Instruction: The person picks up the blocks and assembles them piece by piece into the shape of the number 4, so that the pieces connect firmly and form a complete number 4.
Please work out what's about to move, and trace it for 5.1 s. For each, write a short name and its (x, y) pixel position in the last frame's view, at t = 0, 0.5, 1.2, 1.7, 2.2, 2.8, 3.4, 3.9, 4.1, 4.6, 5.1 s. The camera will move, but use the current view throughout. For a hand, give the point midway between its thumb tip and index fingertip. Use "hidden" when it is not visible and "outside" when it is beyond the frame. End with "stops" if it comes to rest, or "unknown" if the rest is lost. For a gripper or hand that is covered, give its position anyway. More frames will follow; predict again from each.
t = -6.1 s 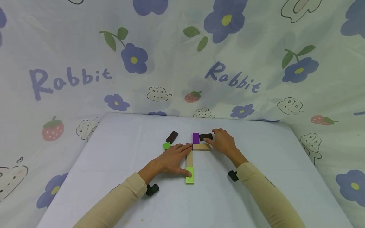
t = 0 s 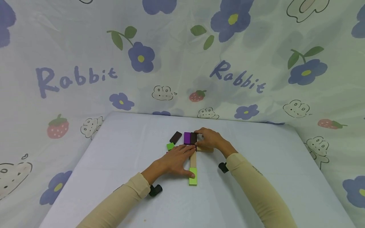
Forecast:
right hand: (189, 139) (189, 139) (192, 139) (191, 144) (189, 149) unknown

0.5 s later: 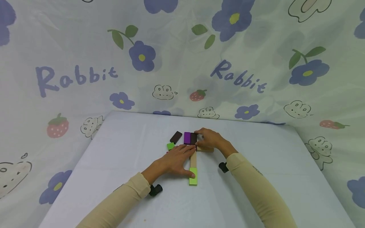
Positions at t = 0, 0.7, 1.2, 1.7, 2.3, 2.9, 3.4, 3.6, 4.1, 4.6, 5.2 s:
right hand: (189, 139) (192, 139) (191, 144) (190, 149) unknown

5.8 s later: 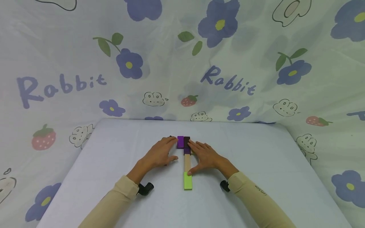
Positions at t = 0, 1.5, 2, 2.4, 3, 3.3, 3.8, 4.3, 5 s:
dark brown rectangular block: hidden (170, 139) (170, 143) (174, 148) (175, 151) stops
left hand: (171, 150) (163, 141) (164, 144) (168, 149) (170, 152) stops

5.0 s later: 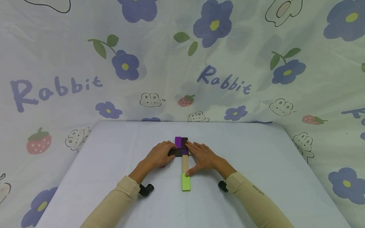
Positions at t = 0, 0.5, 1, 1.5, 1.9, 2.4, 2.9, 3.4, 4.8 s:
left hand: (169, 154) (169, 153) (170, 152) (170, 152) (170, 153) (169, 153) (164, 154) (159, 153) (158, 154)

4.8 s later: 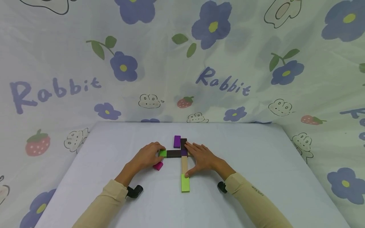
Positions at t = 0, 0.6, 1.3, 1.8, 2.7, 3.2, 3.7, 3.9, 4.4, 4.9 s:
purple rectangular block: (177, 142) (177, 142) (177, 142) (177, 142) (177, 141) (177, 141) (176, 140) (176, 140) (172, 140) (168, 140)
left hand: (157, 155) (161, 149) (167, 140) (170, 140) (171, 141) (171, 141) (170, 141) (170, 141) (166, 140) (162, 140)

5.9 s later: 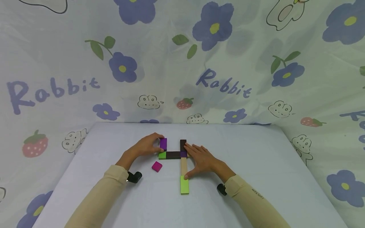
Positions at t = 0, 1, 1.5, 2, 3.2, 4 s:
left hand: (157, 145) (157, 147) (157, 147) (156, 145) (152, 164) (152, 169)

